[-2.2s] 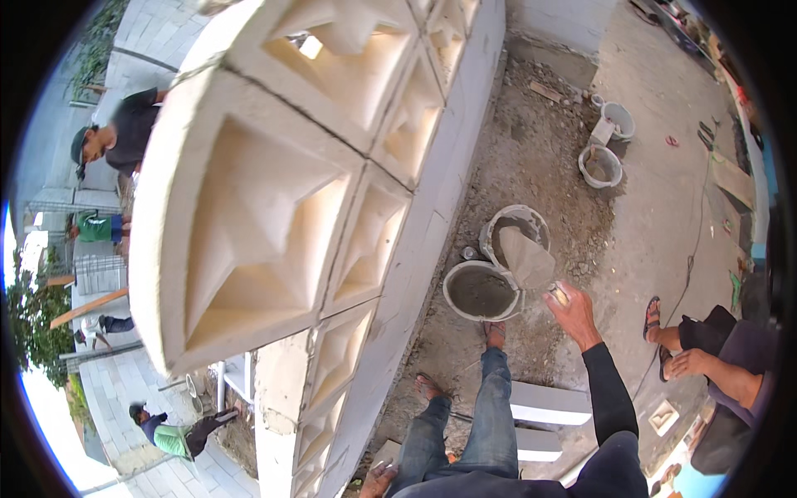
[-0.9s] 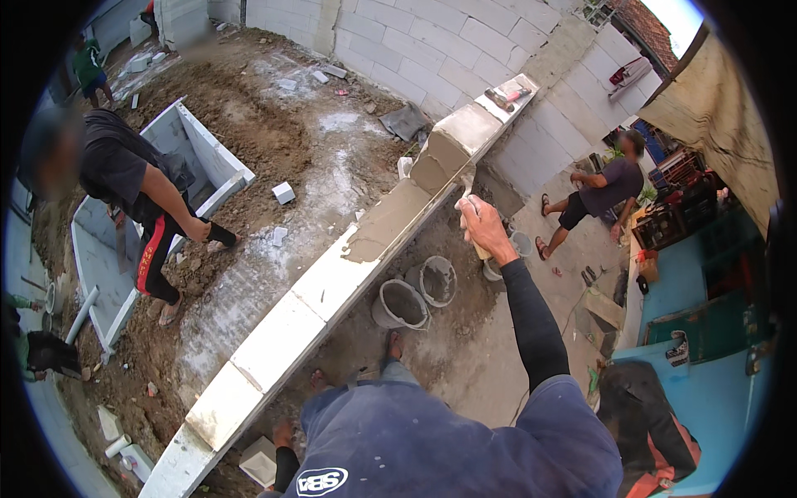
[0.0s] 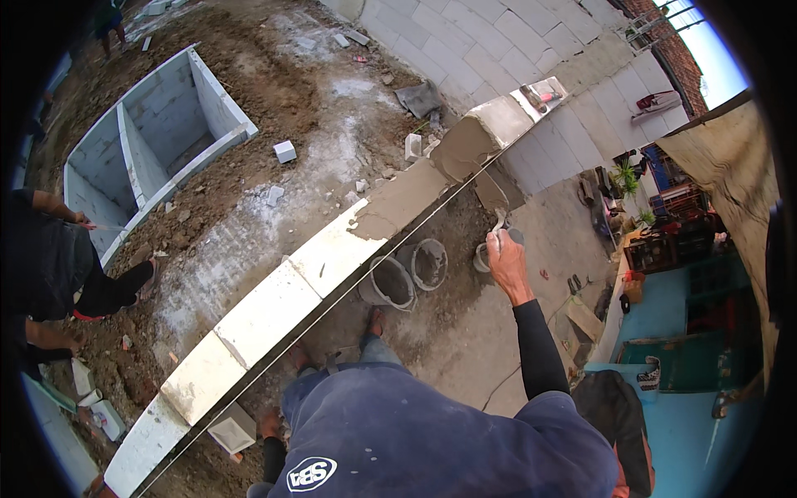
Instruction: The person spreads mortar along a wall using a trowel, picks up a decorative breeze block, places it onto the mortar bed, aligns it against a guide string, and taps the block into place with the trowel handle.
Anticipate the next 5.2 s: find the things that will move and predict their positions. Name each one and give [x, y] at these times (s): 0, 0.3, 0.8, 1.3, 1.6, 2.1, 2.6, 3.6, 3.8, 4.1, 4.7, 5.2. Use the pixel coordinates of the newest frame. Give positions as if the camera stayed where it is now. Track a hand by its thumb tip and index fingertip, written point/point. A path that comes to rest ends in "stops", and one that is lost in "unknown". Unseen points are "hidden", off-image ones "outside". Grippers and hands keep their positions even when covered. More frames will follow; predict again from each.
wooden-handled mortar trowel: [496, 208] [475, 198] [532, 229] [443, 283] [431, 276] stops
cream decorative breeze block: [232, 430] [232, 430] [232, 430] [232, 430] [232, 430] [232, 430] [232, 430] [232, 430] [237, 423] [239, 423] [260, 436] [296, 429]
left hand: [280, 410]/[277, 407] [271, 407]/[268, 402] [274, 400]/[271, 398] [274, 412]/[261, 401] [304, 401]/[284, 400] [323, 444]/[312, 431] [328, 447]/[314, 448] [321, 447]/[308, 453] [323, 453]/[310, 458] [322, 458]/[309, 461] [274, 457]/[282, 447] [304, 430]/[302, 412]
right hand: [486, 232]/[491, 239] [469, 213]/[480, 220] [524, 262]/[525, 262] [434, 290]/[432, 299] [428, 283]/[424, 294] [426, 329]/[428, 336] [414, 323]/[415, 323] [240, 416]/[236, 401] [238, 404]/[229, 394] [239, 403]/[232, 397] [268, 418]/[267, 406] [327, 437]/[305, 413]

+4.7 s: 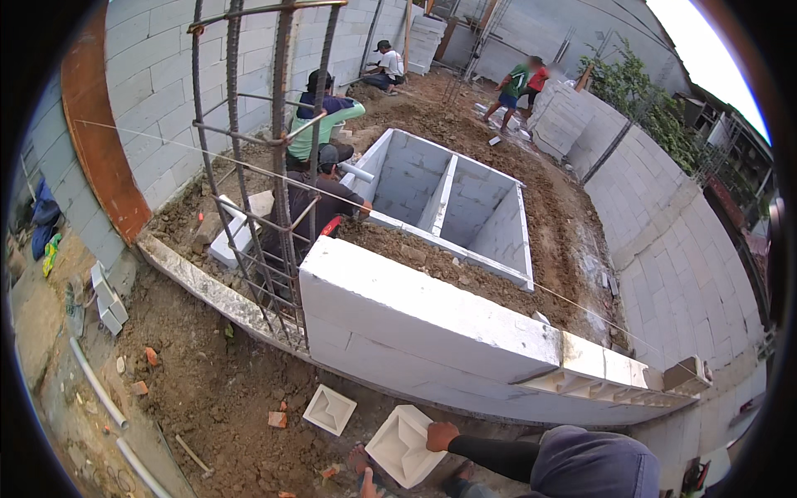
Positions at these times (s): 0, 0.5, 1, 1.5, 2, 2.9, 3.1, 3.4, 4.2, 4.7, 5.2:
cream decorative breeze block: [406, 446] [530, 448] [614, 443] [641, 435] [660, 428] [684, 451] [680, 458] [669, 457] [609, 436] [624, 410] [650, 366]
left hand: [377, 470]/[380, 472] [494, 466]/[489, 457] [585, 455]/[578, 448] [618, 444]/[609, 438] [638, 439]/[630, 424] [693, 391]/[667, 427] [684, 417]/[658, 432] [677, 436]/[655, 438] [655, 418]/[625, 397] [627, 422]/[616, 394] [647, 370]/[638, 342]
right hand: [428, 442]/[432, 435] [553, 464]/[570, 432] [630, 476]/[628, 460] [639, 454]/[643, 444] [650, 462]/[656, 453] [676, 492]/[680, 476] [672, 495]/[686, 478] outside/[678, 485] [613, 449]/[604, 445] [613, 431]/[604, 433] [638, 389]/[624, 392]

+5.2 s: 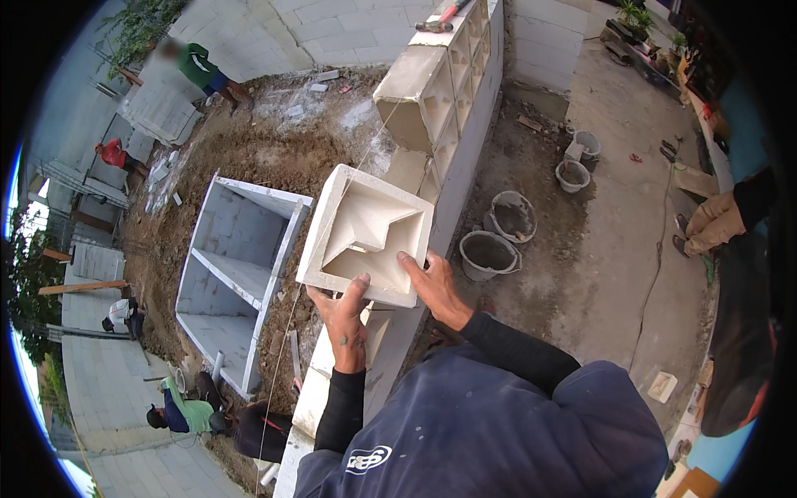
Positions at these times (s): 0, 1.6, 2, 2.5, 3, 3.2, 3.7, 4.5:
cream decorative breeze block: [367, 237] [364, 187] [367, 183] [367, 205] [366, 226] [368, 224] [411, 198] [408, 211]
left hand: [363, 279]/[321, 264] [391, 210]/[337, 185] [402, 216]/[334, 189] [409, 237]/[383, 220] [401, 252]/[381, 240] [408, 253]/[386, 241] [412, 247]/[369, 211] [416, 246]/[375, 214]
right hand: [405, 255]/[408, 258] [414, 185]/[424, 195] [416, 185]/[426, 192] [419, 190]/[427, 188] [429, 186]/[430, 189] [430, 184]/[433, 187] [461, 163]/[458, 170] [391, 131]/[365, 126]

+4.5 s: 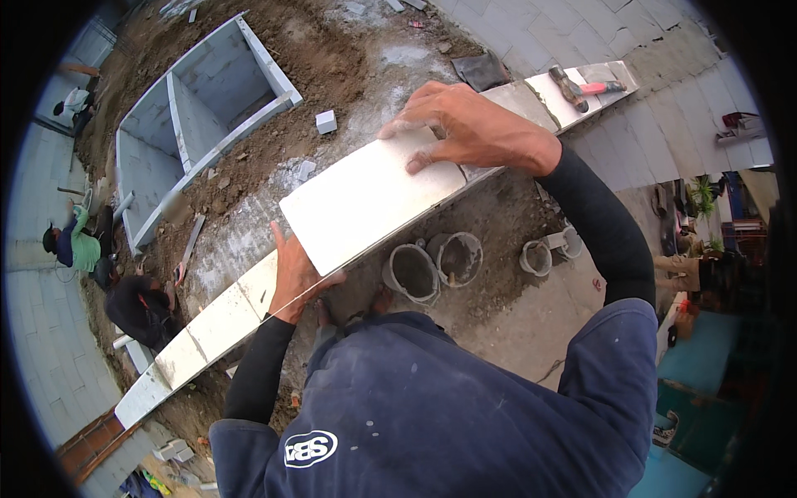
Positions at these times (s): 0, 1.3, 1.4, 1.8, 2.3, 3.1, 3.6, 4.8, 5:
wooden-handled mortar trowel: [452, 274] [452, 274] [452, 274] [452, 274] [452, 274] [452, 274] [452, 274] [453, 268] [475, 295]
cream decorative breeze block: [371, 202] [397, 207] [394, 214] [392, 214] [395, 217] [374, 185] [369, 205] stops
left hand: [347, 275]/[329, 217] [362, 269]/[335, 214] [357, 268]/[334, 219] [361, 281]/[327, 228] [365, 283]/[332, 225] [344, 278]/[302, 219] [293, 382]/[285, 367] [316, 390]/[305, 391] [331, 369]/[323, 367]
right hand: [413, 170]/[391, 132] [614, 0]/outside [649, 38]/[627, 32] [517, 228]/[497, 116] [474, 209]/[465, 130] [469, 355]/[469, 349] [435, 366]/[440, 368] [447, 274]/[451, 281] [474, 299]/[480, 308]

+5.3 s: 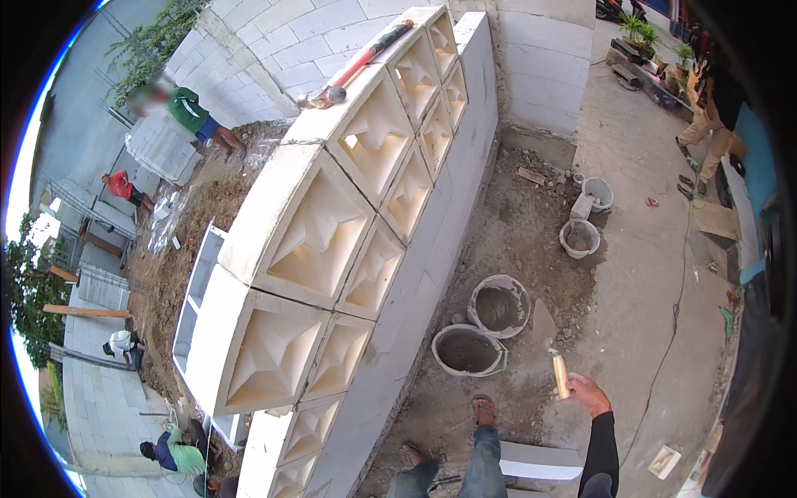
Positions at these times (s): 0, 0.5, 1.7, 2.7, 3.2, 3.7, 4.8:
wooden-handled mortar trowel: [549, 342] [332, 495] [288, 242] [279, 244] [306, 234] [291, 201] [246, 489]
left hand: [418, 479]/[417, 476] outside outside outside outside outside outside
right hand: [568, 377]/[559, 377] [513, 400]/[511, 386] [275, 199]/[282, 185] [266, 202]/[276, 188] [316, 189]/[321, 183] [267, 159]/[275, 146] [346, 453]/[347, 444]

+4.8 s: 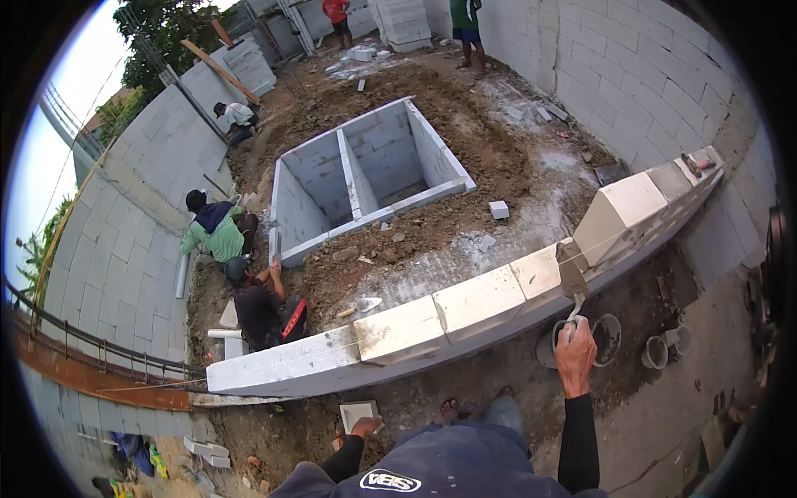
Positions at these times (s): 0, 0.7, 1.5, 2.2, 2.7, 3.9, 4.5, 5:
wooden-handled mortar trowel: [573, 286] [569, 331] [566, 383] [605, 419] [600, 337] [594, 353] [615, 333] [580, 285]
left hand: [381, 419]/[378, 424] [370, 430]/[370, 428] [387, 433]/[383, 435] [449, 404]/[447, 401] [576, 344]/[563, 346] [544, 380]/[541, 368] [462, 439]/[441, 435] [405, 442]/[401, 438]
right hand: [567, 324]/[574, 317] [561, 354]/[569, 352] [567, 401]/[556, 410] [599, 422]/[599, 426] [602, 348]/[604, 347] [599, 359]/[592, 366] [624, 354]/[614, 361] [583, 298]/[584, 286]

